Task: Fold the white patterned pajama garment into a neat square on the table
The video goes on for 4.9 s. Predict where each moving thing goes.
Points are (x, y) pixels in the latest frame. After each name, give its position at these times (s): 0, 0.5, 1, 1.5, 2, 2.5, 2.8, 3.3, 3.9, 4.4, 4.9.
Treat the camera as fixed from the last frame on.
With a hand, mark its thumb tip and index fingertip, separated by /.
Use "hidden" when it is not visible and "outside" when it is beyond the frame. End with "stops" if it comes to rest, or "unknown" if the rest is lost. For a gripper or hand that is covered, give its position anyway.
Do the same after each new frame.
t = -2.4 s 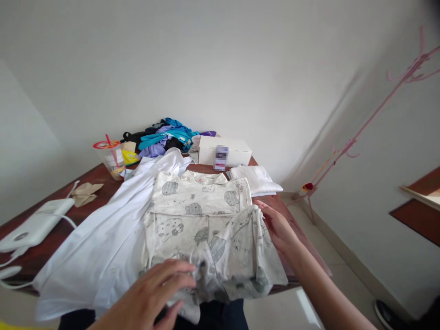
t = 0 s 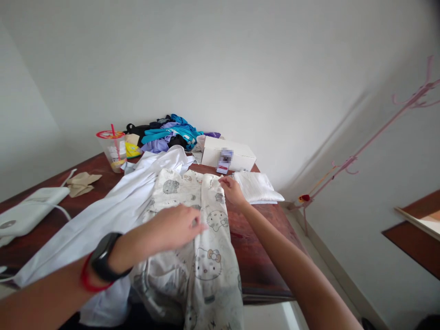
white cat-patterned pajama garment: (192, 252) (192, 238) (189, 231) (190, 232) (192, 233) (218, 235) (219, 226) (230, 226) (231, 227) (243, 211) (219, 236)
left hand: (205, 226)/(195, 232) (227, 182)/(225, 178) (227, 181)/(225, 176) (223, 177)/(220, 175) (225, 180)/(219, 175) (214, 159)/(209, 156) (205, 151)/(201, 148) (209, 153)/(203, 149) (209, 167)/(205, 163) (174, 148)/(175, 136) (178, 186)/(173, 179)
right hand: (222, 183)/(217, 182) (219, 254)/(225, 244) (219, 249)/(224, 252) (220, 257)/(224, 256) (232, 293)/(229, 251) (268, 229)/(266, 221) (270, 246)/(265, 236) (301, 232)/(300, 239) (312, 240)/(307, 242) (364, 231)/(362, 233) (284, 202)/(283, 204)

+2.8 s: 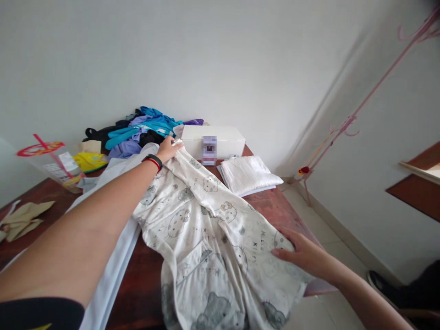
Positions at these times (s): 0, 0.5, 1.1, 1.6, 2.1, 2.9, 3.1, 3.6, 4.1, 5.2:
white cat-patterned pajama garment: (210, 234) (223, 231) (224, 234) (225, 226) (211, 247) (208, 251) (209, 257) stops
left hand: (183, 146)/(177, 143) (186, 147)/(178, 143) (186, 165)/(182, 161) (81, 162)/(100, 139) (145, 201)/(142, 191) outside/(142, 285) (158, 324)/(190, 303) (173, 311)/(186, 290) (130, 327)/(156, 306) (142, 240)/(147, 246)
right hand: (272, 250)/(265, 236) (307, 221)/(306, 228) (321, 230)/(315, 231) (389, 214)/(385, 214) (282, 188)/(281, 189) (284, 311)/(280, 282) outside/(253, 282) (288, 329)/(269, 305) (375, 321)/(351, 304) (317, 234)/(320, 243)

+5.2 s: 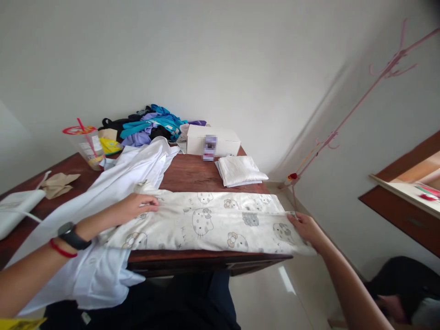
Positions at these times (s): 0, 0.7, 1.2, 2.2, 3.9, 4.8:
white cat-patterned pajama garment: (203, 223) (201, 221) (204, 223) (199, 220) (200, 222) (172, 223)
left hand: (159, 200)/(160, 208) (191, 214)/(189, 204) (210, 215)/(207, 214) (202, 205)/(197, 208) (209, 232)/(217, 221) (176, 212)/(182, 214)
right hand: (286, 214)/(289, 222) (287, 210)/(286, 218) (288, 208)/(287, 214) (281, 200)/(280, 206) (282, 215)/(282, 221) (172, 200)/(176, 209)

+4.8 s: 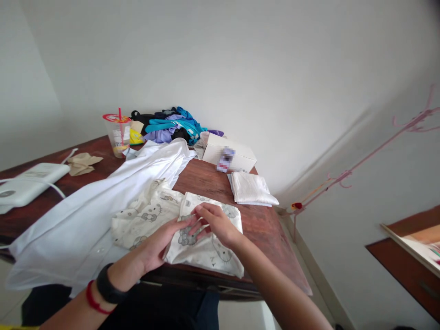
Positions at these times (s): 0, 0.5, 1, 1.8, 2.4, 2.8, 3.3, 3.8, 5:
white cat-patterned pajama garment: (189, 229) (190, 230) (184, 227) (205, 225) (200, 226) (192, 225) (194, 227) (195, 223) (191, 228)
left hand: (195, 219)/(198, 222) (184, 214)/(182, 204) (171, 214)/(167, 196) (274, 221)/(273, 195) (234, 232)/(231, 211) (241, 228)/(238, 213) (235, 218)/(237, 213) (264, 204)/(272, 209) unknown
right hand: (194, 205)/(193, 215) (221, 232)/(220, 220) (218, 237)/(218, 216) (284, 225)/(276, 217) (254, 249)/(260, 220) (254, 290)/(256, 257) (242, 216)/(244, 224) (259, 211)/(253, 212) (226, 221)/(230, 216)

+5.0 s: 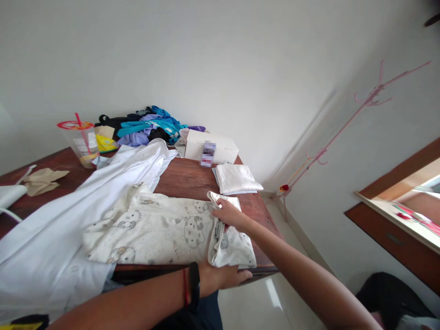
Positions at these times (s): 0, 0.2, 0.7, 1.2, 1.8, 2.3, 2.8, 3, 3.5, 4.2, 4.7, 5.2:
white cat-patterned pajama garment: (175, 229) (174, 230) (172, 229) (174, 230) (210, 226) (185, 225) (183, 225) (180, 228) (190, 227) (185, 229) (187, 230) (185, 225)
right hand: (210, 215)/(214, 209) (201, 216)/(209, 212) (238, 211)/(241, 215) (237, 222)/(234, 224) (245, 204)/(243, 202) (183, 201)/(194, 198) (158, 205)/(167, 203) (177, 194)/(179, 194) (194, 198)/(202, 201) (206, 194)/(209, 194) (212, 188)/(211, 187) (210, 190)/(214, 188)

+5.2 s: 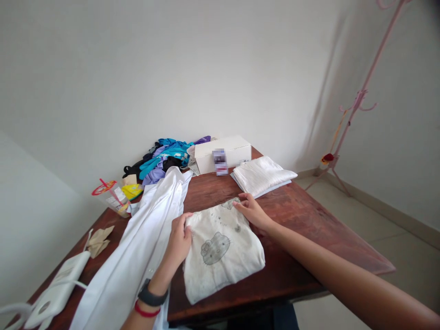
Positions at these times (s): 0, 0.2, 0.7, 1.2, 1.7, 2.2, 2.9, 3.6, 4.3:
white cat-patterned pajama garment: (221, 249) (219, 253) (221, 252) (219, 253) (218, 254) (216, 257) (218, 257) (215, 256) (219, 274)
left hand: (187, 226)/(192, 216) (186, 229)/(190, 218) (237, 216)/(232, 202) (232, 213)/(231, 205) (232, 217)/(231, 206) (224, 227)/(222, 212) (216, 240)/(210, 221) (162, 301)/(181, 273) (179, 288)/(190, 265)
right hand: (234, 203)/(238, 197) (233, 209)/(238, 195) (235, 207)/(239, 197) (256, 266)/(253, 246) (261, 263)/(262, 262) (243, 243)/(235, 225) (217, 244)/(217, 221) (242, 244)/(244, 217) (240, 236)/(235, 240)

